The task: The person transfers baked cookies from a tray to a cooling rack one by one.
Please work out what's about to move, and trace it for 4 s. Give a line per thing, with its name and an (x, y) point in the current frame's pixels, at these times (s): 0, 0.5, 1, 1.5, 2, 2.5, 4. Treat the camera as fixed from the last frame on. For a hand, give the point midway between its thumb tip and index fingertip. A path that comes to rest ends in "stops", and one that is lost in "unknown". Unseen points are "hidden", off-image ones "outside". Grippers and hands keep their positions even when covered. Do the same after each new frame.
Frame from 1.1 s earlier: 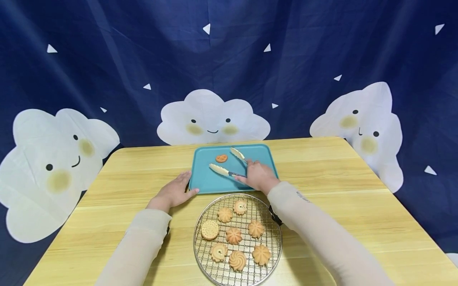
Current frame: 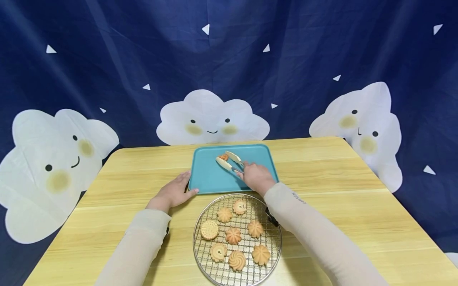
metal tongs with cream tips: (235, 165) (240, 161) (245, 163) (252, 168) (260, 179) (270, 188) (283, 202)
pretzel-shaped cookie: (223, 157) (226, 153) (228, 154) (230, 162) (234, 174) (242, 187) (256, 209)
right hand: (239, 168) (246, 164) (253, 167) (262, 173) (271, 182) (281, 191) (295, 200)

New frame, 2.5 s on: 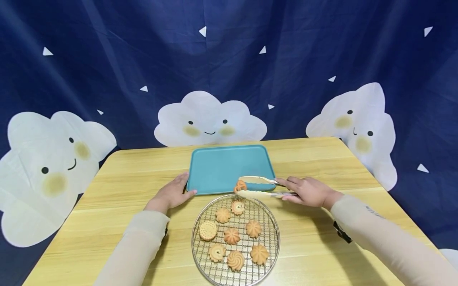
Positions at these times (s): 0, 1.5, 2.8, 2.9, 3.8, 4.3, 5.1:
metal tongs with cream tips: (268, 188) (281, 202) (273, 177) (273, 175) (276, 161) (287, 159) (293, 160)
pretzel-shaped cookie: (240, 188) (255, 209) stops
right hand: (279, 190) (292, 199) (281, 181) (280, 178) (281, 165) (291, 160) (298, 162)

